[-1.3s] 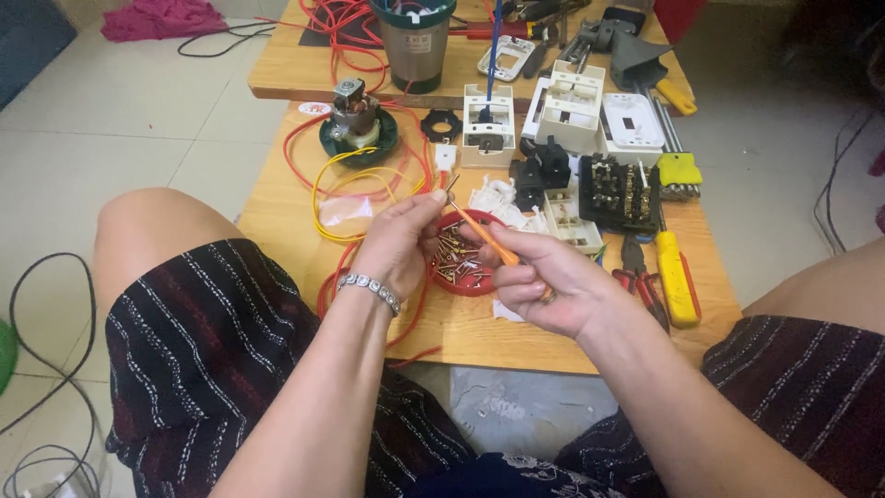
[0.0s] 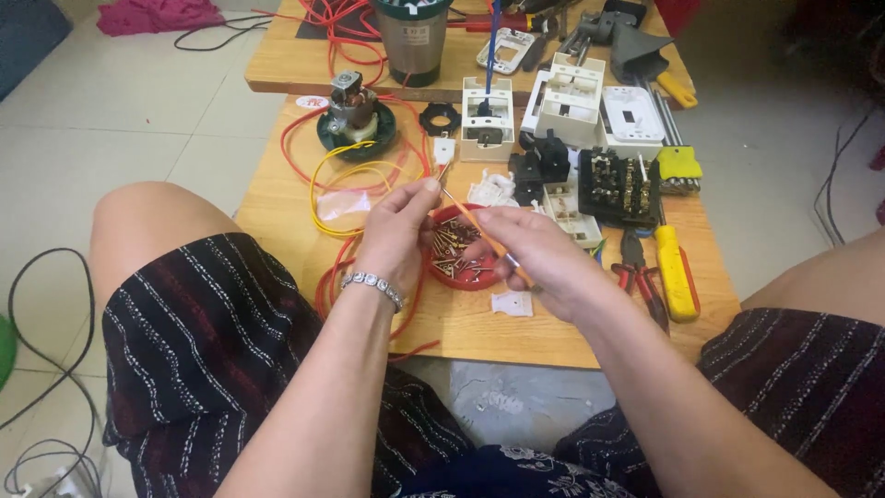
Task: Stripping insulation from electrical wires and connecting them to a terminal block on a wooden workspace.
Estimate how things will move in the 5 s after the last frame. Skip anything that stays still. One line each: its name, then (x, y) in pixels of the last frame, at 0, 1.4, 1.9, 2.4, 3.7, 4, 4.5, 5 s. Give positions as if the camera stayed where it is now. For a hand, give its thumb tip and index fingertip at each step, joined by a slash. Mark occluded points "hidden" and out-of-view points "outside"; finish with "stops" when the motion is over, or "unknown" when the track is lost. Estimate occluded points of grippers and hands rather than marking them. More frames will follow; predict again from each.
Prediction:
small orange screwdriver: (484, 232) (483, 228) (494, 240) (475, 224) (502, 207) (508, 214) (523, 210) (527, 217)
metal plug pin: (441, 176) (447, 186) (452, 189) (446, 184) hidden (399, 158) hidden hidden
left hand: (438, 182)/(436, 183) (442, 194)/(443, 198) (446, 196)/(444, 197) (441, 194)/(438, 199) (402, 159)/(417, 168) (397, 161)/(420, 164) (378, 197)/(396, 200) (454, 245)/(462, 238)
right hand: (481, 213)/(470, 219) (489, 228)/(479, 225) (493, 225)/(482, 236) (477, 228)/(474, 230) (493, 222)/(495, 223) (482, 219)/(478, 222) (488, 209)/(494, 213) (498, 233)/(503, 234)

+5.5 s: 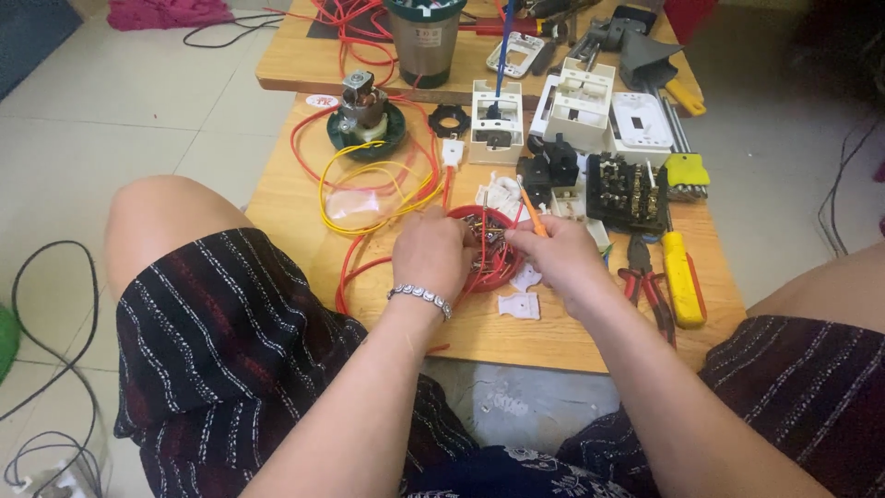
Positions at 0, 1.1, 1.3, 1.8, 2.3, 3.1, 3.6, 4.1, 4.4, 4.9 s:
small orange screwdriver: (536, 221) (489, 214) (489, 218) (506, 224) (501, 227) (507, 231) (503, 228) (544, 216) (514, 229) (517, 229)
metal plug pin: hidden (446, 181) (448, 184) (458, 194) (458, 194) (461, 197) (462, 197) (445, 192) (461, 205) (460, 198)
left hand: (469, 253)/(469, 245) (439, 184)/(444, 194) (444, 189)/(445, 195) (460, 203)/(454, 206) (458, 203)/(454, 207) (459, 204)/(455, 210) (458, 205)/(456, 214) (444, 198)/(438, 197) (458, 204)/(450, 203) (462, 210)/(458, 211)
right hand: (511, 236)/(514, 241) (500, 228)/(492, 219) (503, 230)/(495, 223) (509, 246)/(507, 223) (512, 241)/(500, 232) (514, 252)/(502, 229) (512, 245)/(504, 227) (524, 236)/(520, 227) (498, 242)/(499, 243) (484, 241)/(486, 244)

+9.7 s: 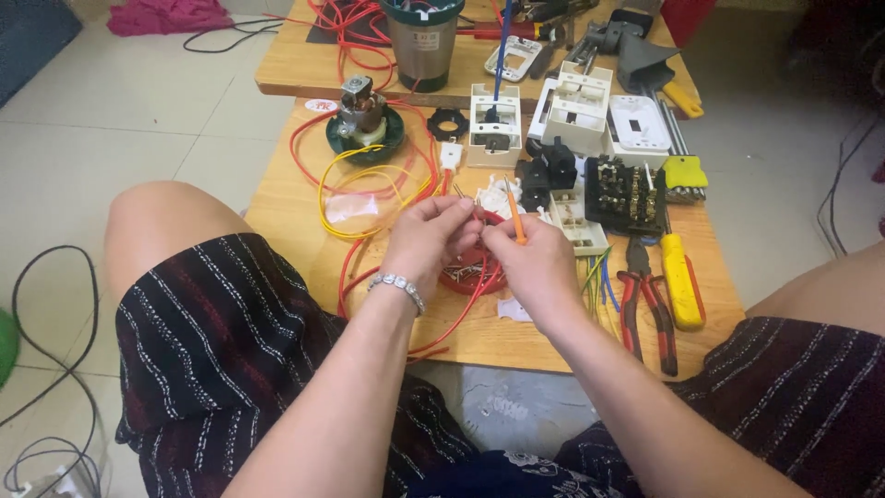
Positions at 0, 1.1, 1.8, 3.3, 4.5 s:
small orange screwdriver: (517, 221) (518, 219) (517, 218) (517, 227) (527, 237)
metal plug pin: (459, 191) (460, 185) (461, 184) (470, 202) (477, 211)
left hand: (470, 199)/(466, 201) (463, 194)/(468, 195) (465, 197)/(471, 194) (465, 215)/(464, 214) (474, 223)/(473, 221)
right hand: (484, 232)/(489, 244) (493, 230)/(490, 239) (494, 231)/(488, 239) (526, 241)/(525, 229) (526, 255)/(524, 242)

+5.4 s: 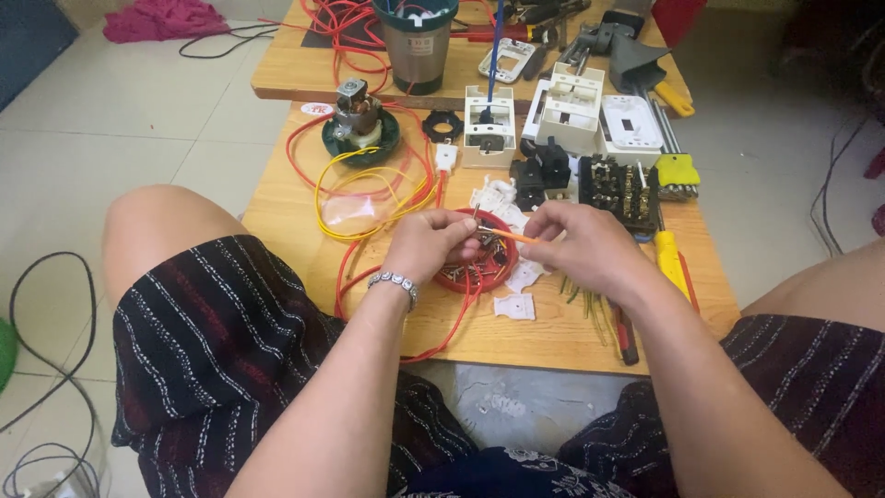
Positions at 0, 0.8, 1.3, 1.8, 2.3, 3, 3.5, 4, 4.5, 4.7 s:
right hand: (526, 257)/(529, 243) (531, 246)/(529, 244) (531, 258)/(530, 248) (530, 261)/(532, 245) (528, 249)/(529, 247) (529, 265)/(536, 245) (535, 248)/(532, 257) stops

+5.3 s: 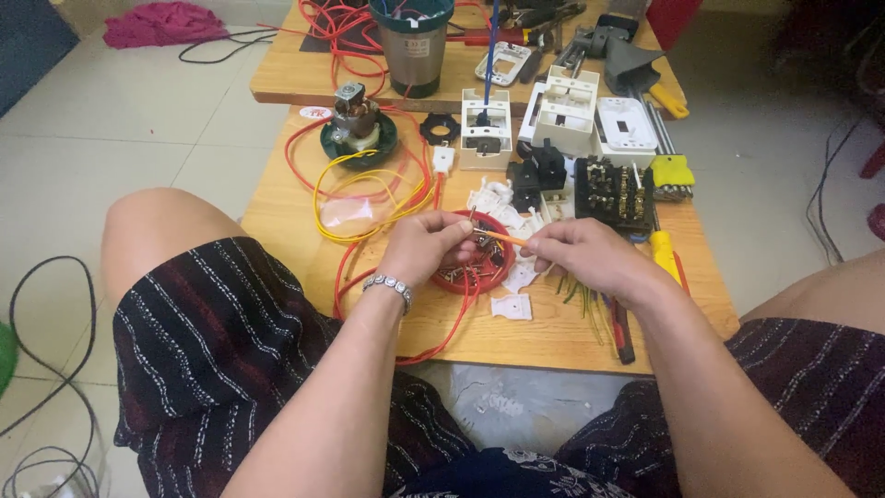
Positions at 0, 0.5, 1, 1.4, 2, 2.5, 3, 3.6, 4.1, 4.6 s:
small orange screwdriver: (519, 241) (520, 238) (519, 243) (519, 240) (523, 235) (541, 244) (517, 231) (535, 245) (513, 233) (512, 230)
left hand: (467, 227)/(466, 226) (469, 227)/(468, 228) (468, 227)/(467, 226) (466, 227)/(467, 226) (473, 219)/(473, 216) (480, 219)/(483, 217) (474, 217)/(475, 214) (481, 222)/(486, 219) (472, 215)/(474, 210) (477, 221)/(476, 218)
right hand: (536, 248)/(530, 256) (537, 248)/(533, 246) (533, 240)/(528, 262) (527, 254)/(518, 243) (539, 233)/(529, 234) (548, 234)/(527, 232) (528, 243)/(514, 225) (544, 237)/(522, 241) (524, 239)/(510, 233) (519, 243)/(512, 233)

